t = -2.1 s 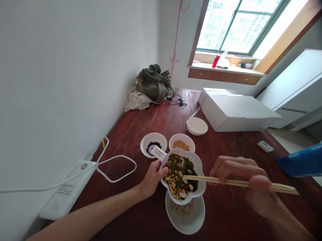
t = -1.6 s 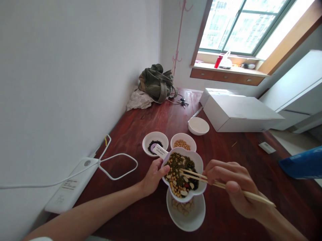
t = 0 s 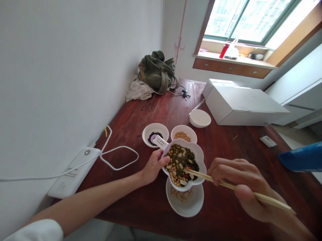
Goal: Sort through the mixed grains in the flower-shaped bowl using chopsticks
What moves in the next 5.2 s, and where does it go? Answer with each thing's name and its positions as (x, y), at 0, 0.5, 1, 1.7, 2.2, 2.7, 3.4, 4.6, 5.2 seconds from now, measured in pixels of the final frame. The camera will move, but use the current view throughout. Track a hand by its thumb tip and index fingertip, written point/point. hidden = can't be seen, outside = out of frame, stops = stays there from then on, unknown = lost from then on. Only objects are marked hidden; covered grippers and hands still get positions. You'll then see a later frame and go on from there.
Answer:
pair of wooden chopsticks: (237, 189) (252, 194) (235, 182) (249, 189) (236, 180) (248, 187) (244, 176) (246, 172) (233, 167)
pale peanut: hidden hidden (184, 183) (184, 183) (183, 182) (189, 197) hidden hidden hidden
right hand: (246, 202)/(220, 192) (300, 211)/(240, 201) (236, 174)/(219, 188) (287, 198)/(232, 201) (246, 175)/(220, 189) (296, 183)/(240, 199) (252, 175)/(224, 181) (273, 187)/(225, 173) (240, 168)/(216, 169)

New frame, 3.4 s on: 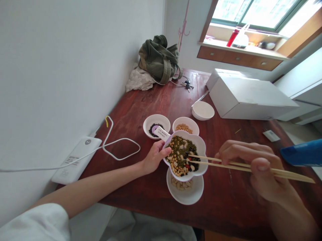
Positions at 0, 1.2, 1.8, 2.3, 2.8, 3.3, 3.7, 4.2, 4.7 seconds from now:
pair of wooden chopsticks: (250, 168) (253, 164) (238, 159) (253, 168) (242, 173) (241, 179) (237, 180) (250, 188) (236, 180)
right hand: (261, 167)/(226, 172) (284, 180)/(229, 164) (247, 160)/(219, 160) (317, 184)/(239, 176) (262, 186)/(221, 180) (252, 193)/(220, 185) (246, 196)/(218, 185) outside/(247, 198) (252, 195)/(214, 183)

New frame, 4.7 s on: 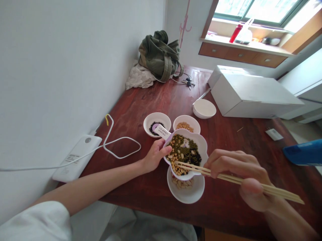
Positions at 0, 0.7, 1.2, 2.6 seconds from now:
pair of wooden chopsticks: (238, 181) (238, 181) (234, 177) (248, 170)
right hand: (256, 197)/(215, 183) (254, 193)/(216, 184) (244, 179)/(212, 179) (321, 178)/(242, 180)

